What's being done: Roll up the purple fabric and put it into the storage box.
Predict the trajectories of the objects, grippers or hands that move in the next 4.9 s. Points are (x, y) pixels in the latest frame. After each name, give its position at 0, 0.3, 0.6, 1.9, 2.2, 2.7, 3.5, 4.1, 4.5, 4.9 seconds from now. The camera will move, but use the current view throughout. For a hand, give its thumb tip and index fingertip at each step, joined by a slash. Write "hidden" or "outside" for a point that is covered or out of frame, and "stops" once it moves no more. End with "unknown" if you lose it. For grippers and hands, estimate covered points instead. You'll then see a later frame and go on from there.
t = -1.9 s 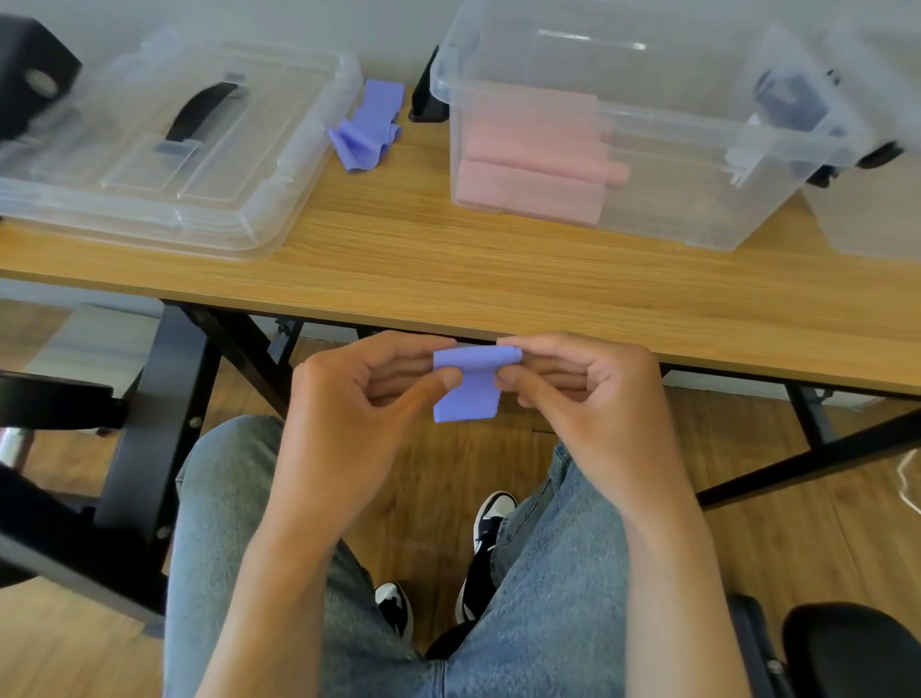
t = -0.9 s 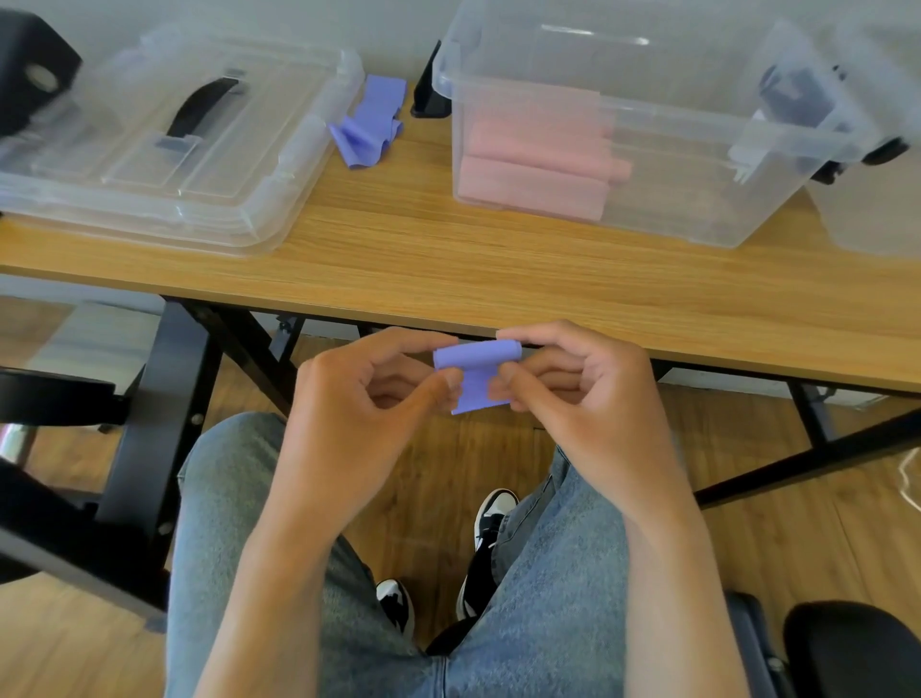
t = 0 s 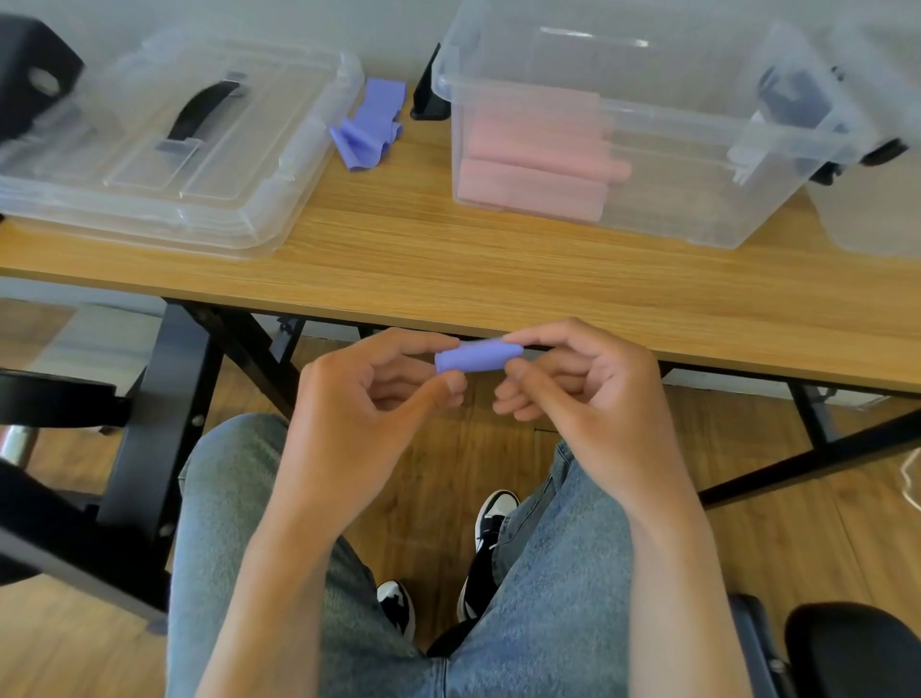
purple fabric strip: (479, 355) (480, 355) (480, 355) (685, 171) outside outside outside (894, 128) (902, 109) (902, 109)
left hand: (458, 382)/(453, 341) (457, 369)/(453, 347) (462, 390)/(459, 339) (616, 240)/(616, 161) (706, 47)/(699, 18) outside (894, 100)/(898, 90) (839, 144)/(838, 135) (852, 99)/(861, 86) (887, 24)/(888, 22)
right hand: (514, 367)/(507, 345) (516, 351)/(514, 347) (506, 372)/(504, 329) (637, 197)/(654, 174) (749, 46)/(757, 9) outside (920, 118)/outside (841, 160)/(850, 168) (864, 141)/(891, 137) outside/(911, 59)

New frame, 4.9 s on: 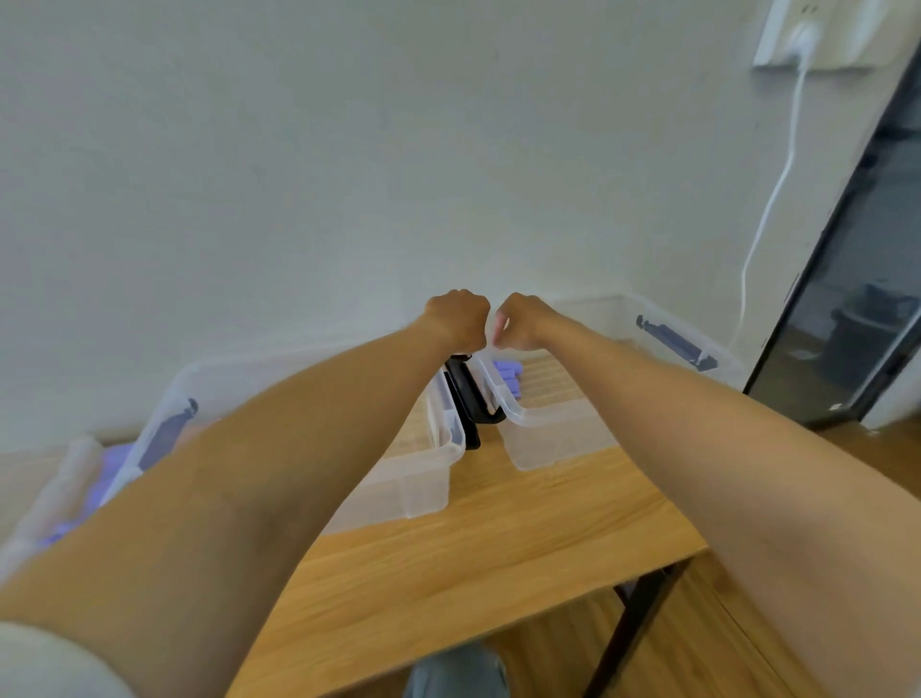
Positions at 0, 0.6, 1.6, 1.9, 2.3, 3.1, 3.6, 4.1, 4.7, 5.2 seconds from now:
purple fabric strip: (98, 482) (98, 482) (98, 482) (98, 491) (50, 479) (41, 444) (62, 663) outside outside outside
left hand: (467, 335)/(472, 327) (281, 400)/(283, 385) (44, 552)/(55, 529) (49, 537)/(64, 525) outside/(21, 484) outside outside outside outside outside
right hand: (500, 344)/(496, 343) (311, 400)/(310, 401) (67, 555)/(76, 525) (73, 571)/(89, 530) (15, 501)/(41, 465) outside (36, 640)/(12, 599) outside outside outside

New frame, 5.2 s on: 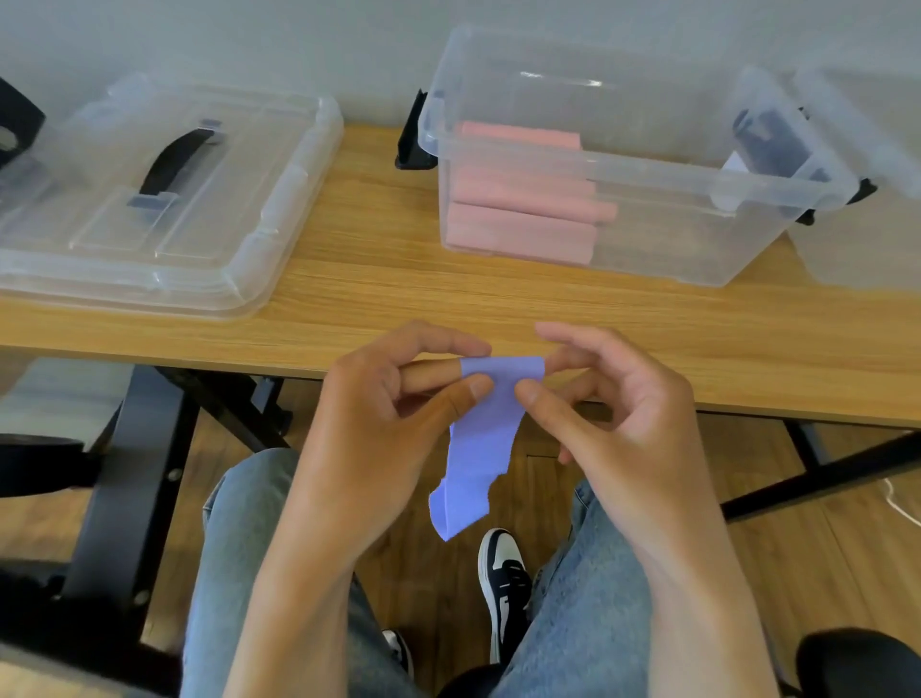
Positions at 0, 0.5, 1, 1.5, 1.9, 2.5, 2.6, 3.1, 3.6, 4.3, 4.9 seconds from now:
purple fabric strip: (484, 432) (514, 433) (502, 444) (498, 437) (476, 434) (506, 449) (513, 456) (510, 438) (497, 441) (488, 446) (506, 432)
left hand: (481, 383)/(485, 357) (496, 399)/(494, 395) (491, 405)/(486, 388) (476, 401)/(482, 394) (482, 407)/(484, 378) (488, 417)/(489, 383) (491, 419)/(494, 389) (490, 407)/(493, 419) (496, 404)/(491, 388) (487, 402)/(481, 378) (491, 414)/(493, 377)
right hand: (523, 388)/(533, 347) (548, 387)/(530, 384) (543, 400)/(537, 357) (538, 403)/(526, 399) (528, 414)/(522, 382) (539, 410)/(536, 367) (541, 408)/(529, 377) (542, 392)/(528, 410) (547, 394)/(538, 378) (545, 396)/(545, 366) (533, 410)/(539, 367)

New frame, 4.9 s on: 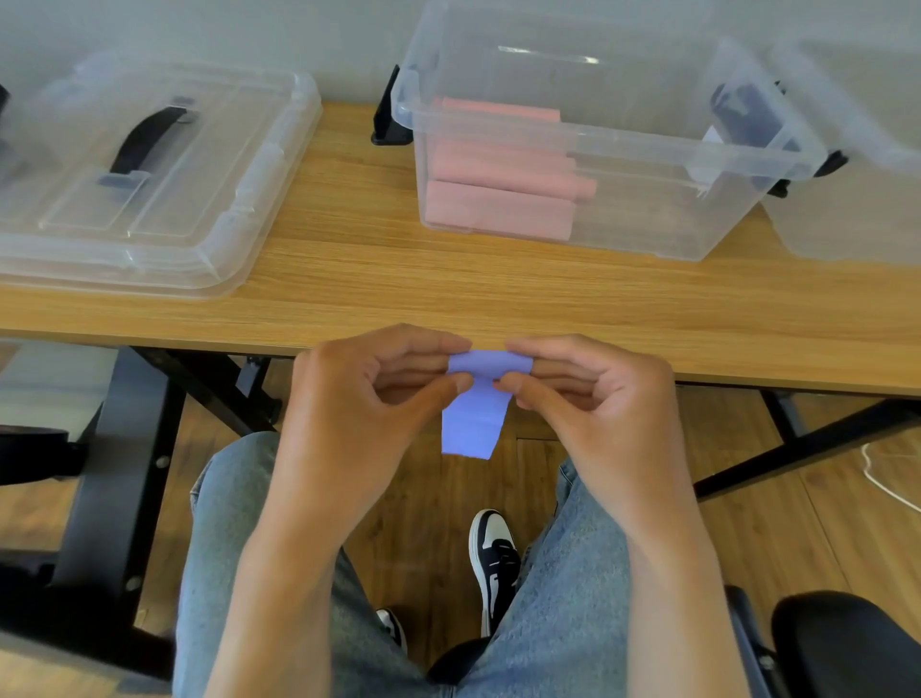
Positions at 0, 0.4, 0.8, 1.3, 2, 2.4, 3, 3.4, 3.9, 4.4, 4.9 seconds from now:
purple fabric strip: (479, 399) (492, 412) (492, 393) (498, 408) (494, 408) (500, 393) (486, 381) (493, 414) (485, 377) (486, 391) (479, 379)
left hand: (465, 383)/(466, 346) (470, 381)/(472, 371) (473, 380)/(461, 356) (457, 370)/(467, 354) (471, 377)/(463, 361) (466, 381)/(471, 356) (468, 374)/(468, 356) (466, 383)/(464, 360) (465, 376)/(459, 345) (464, 384)/(464, 364) (461, 374)/(449, 344)
right hand: (507, 379)/(512, 336) (515, 372)/(513, 364) (508, 374)/(510, 338) (507, 383)/(508, 361) (517, 368)/(513, 349) (516, 375)/(512, 352) (510, 374)/(507, 352) (512, 379)/(510, 361) (514, 370)/(508, 344) (511, 378)/(505, 359) (512, 372)/(512, 332)

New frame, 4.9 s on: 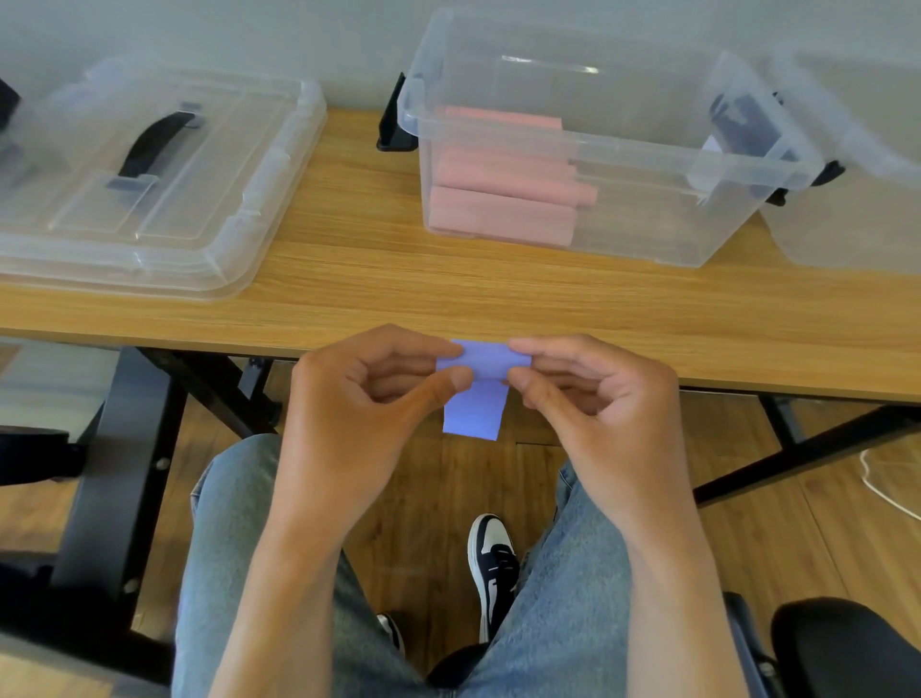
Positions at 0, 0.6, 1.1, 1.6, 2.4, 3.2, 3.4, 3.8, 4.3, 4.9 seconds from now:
purple fabric strip: (482, 381) (484, 397) (485, 384) (488, 391) (489, 379) (478, 372) (485, 381) (489, 380) (489, 372) (575, 281)
left hand: (464, 376)/(453, 347) (463, 383)/(465, 357) (464, 385)/(457, 321) (473, 388)/(470, 356) (468, 379)/(466, 347) (473, 393)/(484, 357) (474, 388)/(490, 358) (478, 397)/(495, 362) (479, 398)/(478, 350) (554, 293)/(551, 254)
right hand: (515, 374)/(514, 336) (522, 376)/(516, 359) (514, 383)/(521, 325) (518, 380)/(511, 354) (523, 374)/(522, 357) (514, 380)/(506, 360) (516, 383)/(510, 367) (525, 386)/(523, 362) (510, 386)/(517, 342) (587, 288)/(601, 261)

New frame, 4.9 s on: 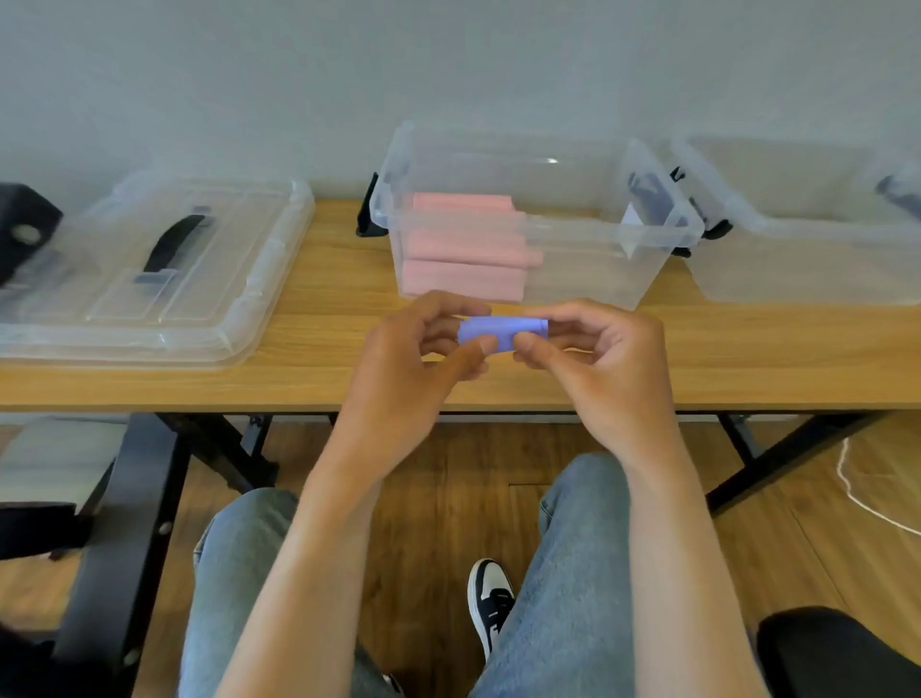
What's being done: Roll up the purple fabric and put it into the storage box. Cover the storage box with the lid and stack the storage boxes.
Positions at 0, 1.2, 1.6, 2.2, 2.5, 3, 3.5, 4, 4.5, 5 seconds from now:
purple fabric strip: (502, 332) (792, 132) (761, 194) (723, 226) (601, 212) (601, 212) (601, 212) hidden hidden hidden
left hand: (490, 342)/(486, 313) (755, 145)/(740, 140) (723, 198)/(720, 188) (702, 212)/(709, 201) (681, 205)/(684, 196) (596, 179)/(596, 187) (585, 145)/(579, 143) (400, 145)/(392, 127) (185, 169)/(191, 159) (117, 258)/(90, 215)
right hand: (515, 337)/(523, 316) (788, 152)/(787, 146) (757, 203)/(761, 203) (713, 243)/(722, 249) (681, 224)/(703, 227) (628, 202)/(623, 205) (602, 156)/(586, 154) (432, 158)/(425, 149) (215, 181)/(215, 174) (146, 269)/(173, 215)

